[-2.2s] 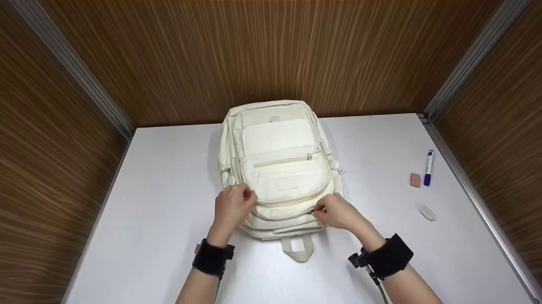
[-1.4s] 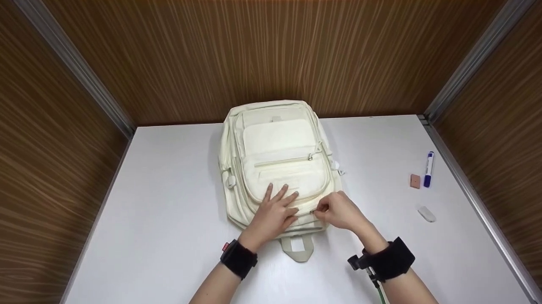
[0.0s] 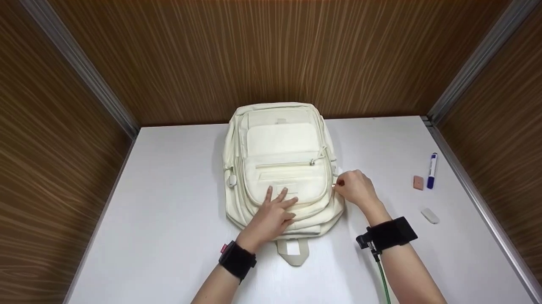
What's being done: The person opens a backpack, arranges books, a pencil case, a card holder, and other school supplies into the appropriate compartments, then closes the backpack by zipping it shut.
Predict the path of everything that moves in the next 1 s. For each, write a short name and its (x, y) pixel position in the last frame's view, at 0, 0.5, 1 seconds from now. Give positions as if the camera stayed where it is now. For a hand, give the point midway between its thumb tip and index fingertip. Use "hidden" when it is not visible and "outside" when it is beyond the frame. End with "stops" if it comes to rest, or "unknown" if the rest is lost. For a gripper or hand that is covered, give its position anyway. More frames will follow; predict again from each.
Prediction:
right hand: (342, 185) (343, 172) (340, 157)

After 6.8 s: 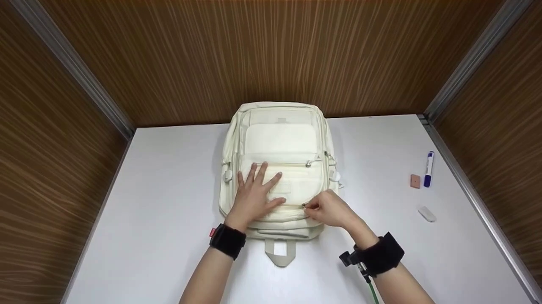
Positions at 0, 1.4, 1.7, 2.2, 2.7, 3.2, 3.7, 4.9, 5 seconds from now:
left hand: (287, 185) (299, 204) (295, 205) (272, 203) (259, 204) (261, 204) (247, 195) (239, 161) (240, 160)
right hand: (311, 210) (309, 201) (312, 201) (312, 200) (310, 199) (294, 201) (295, 197) stops

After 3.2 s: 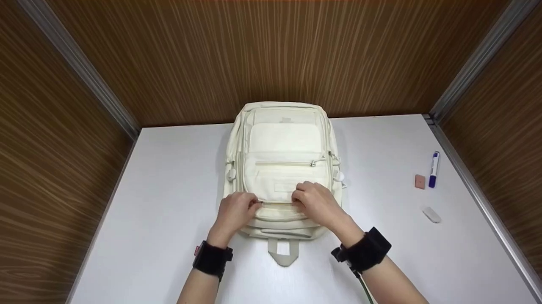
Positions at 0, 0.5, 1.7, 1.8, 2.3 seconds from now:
left hand: (264, 203) (250, 195) (243, 161) (244, 160) (246, 156)

